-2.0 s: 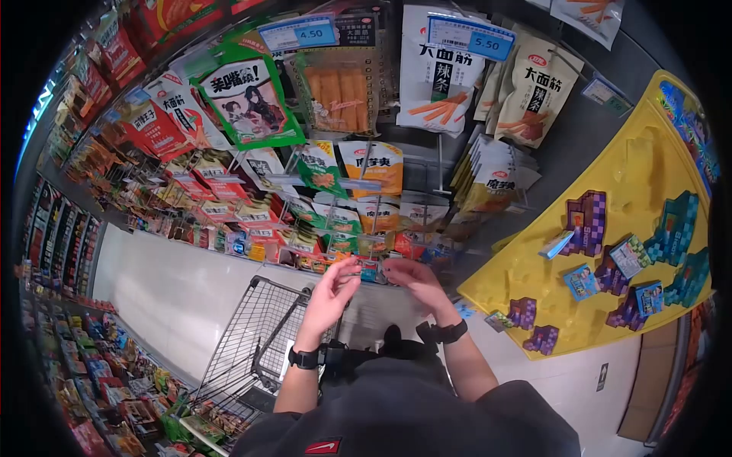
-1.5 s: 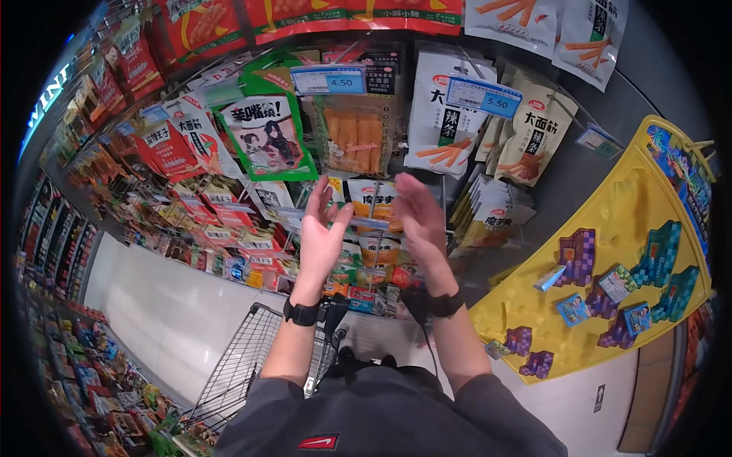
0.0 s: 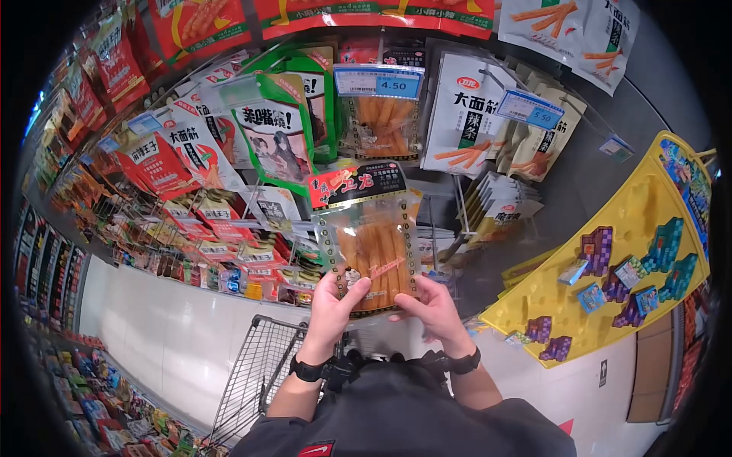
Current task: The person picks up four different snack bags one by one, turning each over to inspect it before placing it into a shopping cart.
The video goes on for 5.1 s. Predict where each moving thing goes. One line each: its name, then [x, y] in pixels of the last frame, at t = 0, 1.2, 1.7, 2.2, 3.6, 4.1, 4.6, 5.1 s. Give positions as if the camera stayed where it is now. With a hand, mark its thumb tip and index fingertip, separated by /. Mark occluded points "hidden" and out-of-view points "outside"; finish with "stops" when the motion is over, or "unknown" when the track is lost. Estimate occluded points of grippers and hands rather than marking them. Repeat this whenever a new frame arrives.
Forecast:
clear bag of orange spicy sticks: [367, 240] [363, 247] [393, 232] [353, 246] [397, 251] [403, 271] [423, 299] [415, 313]
left hand: [366, 280]/[363, 264] [372, 306]/[365, 278] [370, 296]/[341, 262] [374, 300]/[365, 273] [334, 288]/[336, 267] [354, 297]/[345, 276] [373, 316]/[361, 303] [358, 332]/[353, 321]
right hand: [399, 299]/[392, 283] [413, 291]/[415, 263] [416, 301]/[406, 280] [409, 305]/[399, 286] [438, 278]/[425, 273] [462, 272]/[457, 250] [463, 290]/[461, 276] [452, 297]/[447, 270]

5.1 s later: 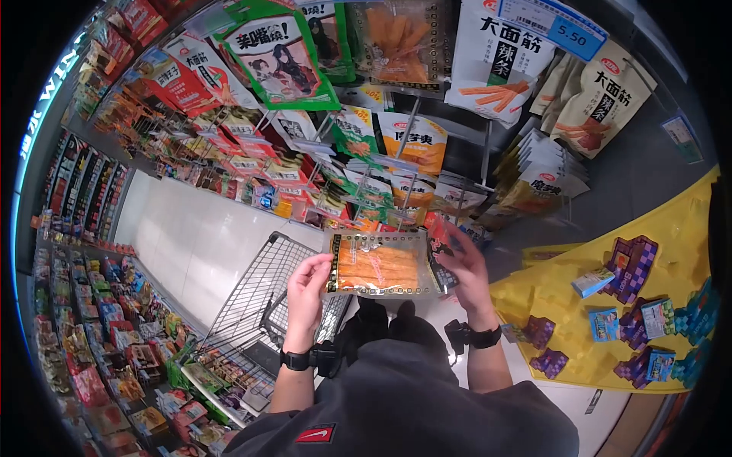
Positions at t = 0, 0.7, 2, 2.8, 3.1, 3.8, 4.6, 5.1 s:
clear bag of orange spicy sticks: [389, 262] [277, 299] [254, 326] [276, 317] [283, 318] stops
left hand: [327, 265]/[327, 253] [250, 323]/[245, 311] [258, 348]/[257, 344] [280, 335]/[276, 336] [286, 335]/[284, 337] [243, 336]/[245, 334] [247, 348]/[247, 337] [295, 249]/[292, 226]
right hand: [442, 257]/[448, 224] [301, 292]/[297, 277] [246, 313]/[246, 311] [276, 311]/[279, 304] [286, 310]/[289, 307] [292, 292]/[296, 287] [302, 291]/[305, 284] [344, 232]/[343, 225]

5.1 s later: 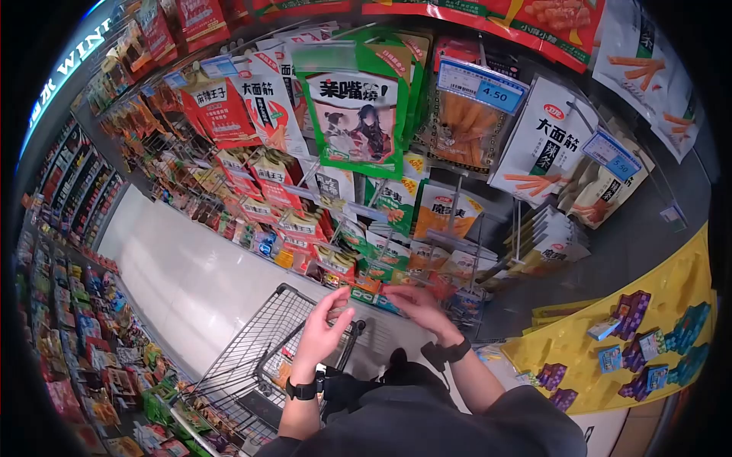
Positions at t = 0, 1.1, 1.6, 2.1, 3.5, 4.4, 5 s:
green snack bag with cartoon characters: [355, 111] [350, 132] [341, 198] [357, 269] [352, 262] [369, 248] [334, 263]
left hand: [353, 314]/[347, 290] [319, 185]/[304, 164] [314, 255]/[317, 232] [341, 307]/[347, 297] [322, 310]/[327, 283] [330, 305]/[318, 278] [324, 308]/[330, 288]
right hand: [392, 298]/[387, 290] [368, 178]/[365, 172] [380, 259]/[372, 248] [380, 321]/[378, 302] [383, 302]/[390, 270] [383, 304]/[381, 283] [381, 297]/[388, 268]

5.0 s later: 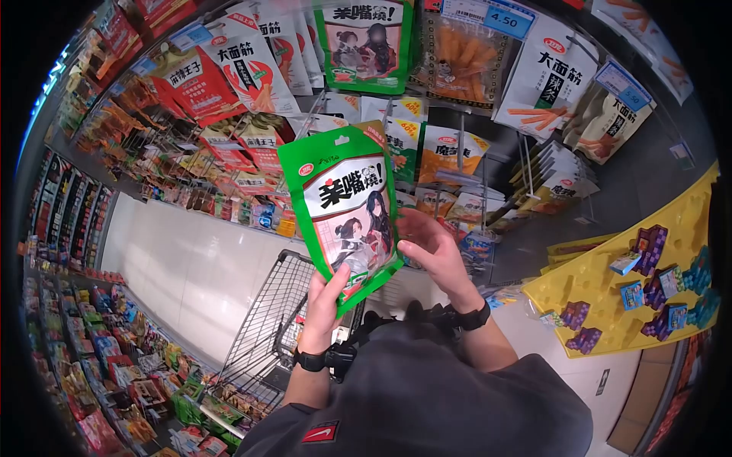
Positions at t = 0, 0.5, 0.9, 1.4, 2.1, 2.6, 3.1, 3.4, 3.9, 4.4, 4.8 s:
green snack bag with cartoon characters: [345, 217] [351, 219] [362, 239] [368, 251] [388, 235] [396, 235] [372, 259] [328, 290] [245, 346] [244, 380] [273, 376]
left hand: [343, 267]/[345, 244] [340, 262]/[340, 245] [349, 264]/[346, 250] [340, 257]/[337, 241] [323, 249]/[346, 248] [342, 251]/[353, 235] [328, 289]/[337, 269] [266, 338]/[285, 304] [256, 394]/[245, 377] [243, 408]/[238, 400] [267, 393]/[262, 390]
right hand: [402, 245]/[403, 214] [405, 251]/[396, 232] [407, 250]/[401, 235] [411, 255]/[408, 233] [436, 243]/[424, 226] [456, 227]/[431, 221] [434, 239]/[408, 242] [374, 290]/[353, 276] [276, 381]/[260, 367] [245, 369]/[242, 359] [274, 369]/[276, 359]

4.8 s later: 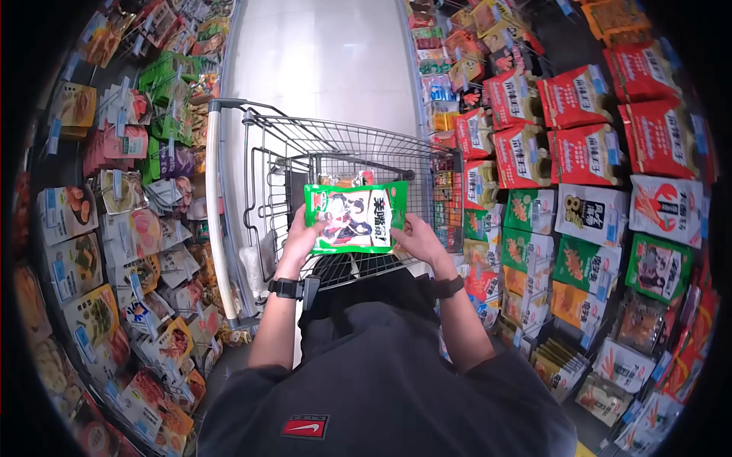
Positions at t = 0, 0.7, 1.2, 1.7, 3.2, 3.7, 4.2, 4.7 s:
green snack bag with cartoon characters: [355, 217] [355, 168] [353, 162] [352, 162] [388, 96] stops
wire shopping cart: [332, 206] [332, 206] [332, 206] [332, 206] [332, 206] [332, 206] [350, 185] [353, 128]
left hand: [326, 221]/[312, 202] [322, 183]/[315, 178] [329, 184]/[321, 170] [333, 196]/[329, 188] [341, 180]/[335, 170] [315, 311]/[306, 300] [310, 289]/[292, 266] [293, 228]/[278, 196]
right hand: [393, 233]/[399, 223] [378, 184]/[375, 178] [371, 186]/[370, 179] [372, 199]/[376, 196] [422, 246]/[424, 240] [433, 269]/[442, 252] [430, 252]/[437, 236] [423, 214]/[419, 190]

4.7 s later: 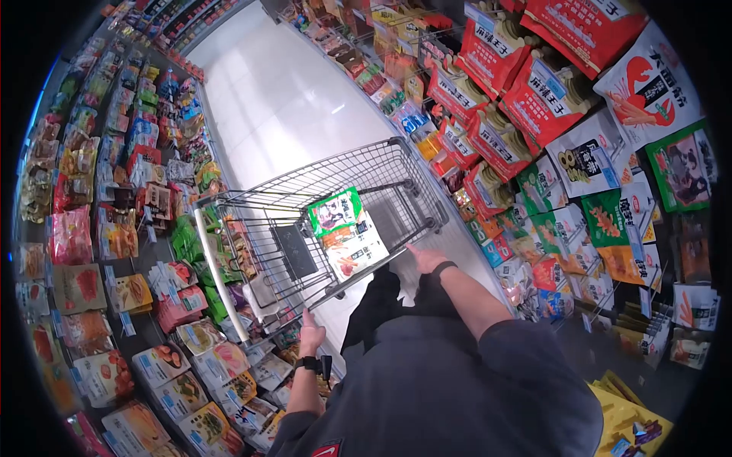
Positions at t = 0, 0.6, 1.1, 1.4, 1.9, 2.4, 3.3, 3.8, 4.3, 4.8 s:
white snack bag with red crayfish picture: [646, 90] [646, 90] [646, 90] [646, 90] [646, 90] [639, 94] [606, 127] [585, 152] [586, 159] [579, 192]
wire shopping cart: [324, 234] [297, 207] [388, 119] stops
left hand: [323, 326]/[303, 307] [301, 306]/[285, 284] [393, 249]/[396, 219] [532, 218]/[537, 181] [621, 120]/[613, 91] [618, 98]/[607, 68] [581, 145]/[584, 124] [556, 180]/[559, 152] [550, 200]/[559, 145] [531, 193]/[561, 176]
right hand: [421, 267]/[410, 247] [381, 253]/[376, 227] [463, 236]/[462, 223] [570, 227]/[566, 215] [648, 159]/[664, 153] [637, 133]/[636, 130] [592, 194]/[598, 177] [553, 212]/[566, 199] [567, 230]/[560, 204] [542, 209]/[556, 195]

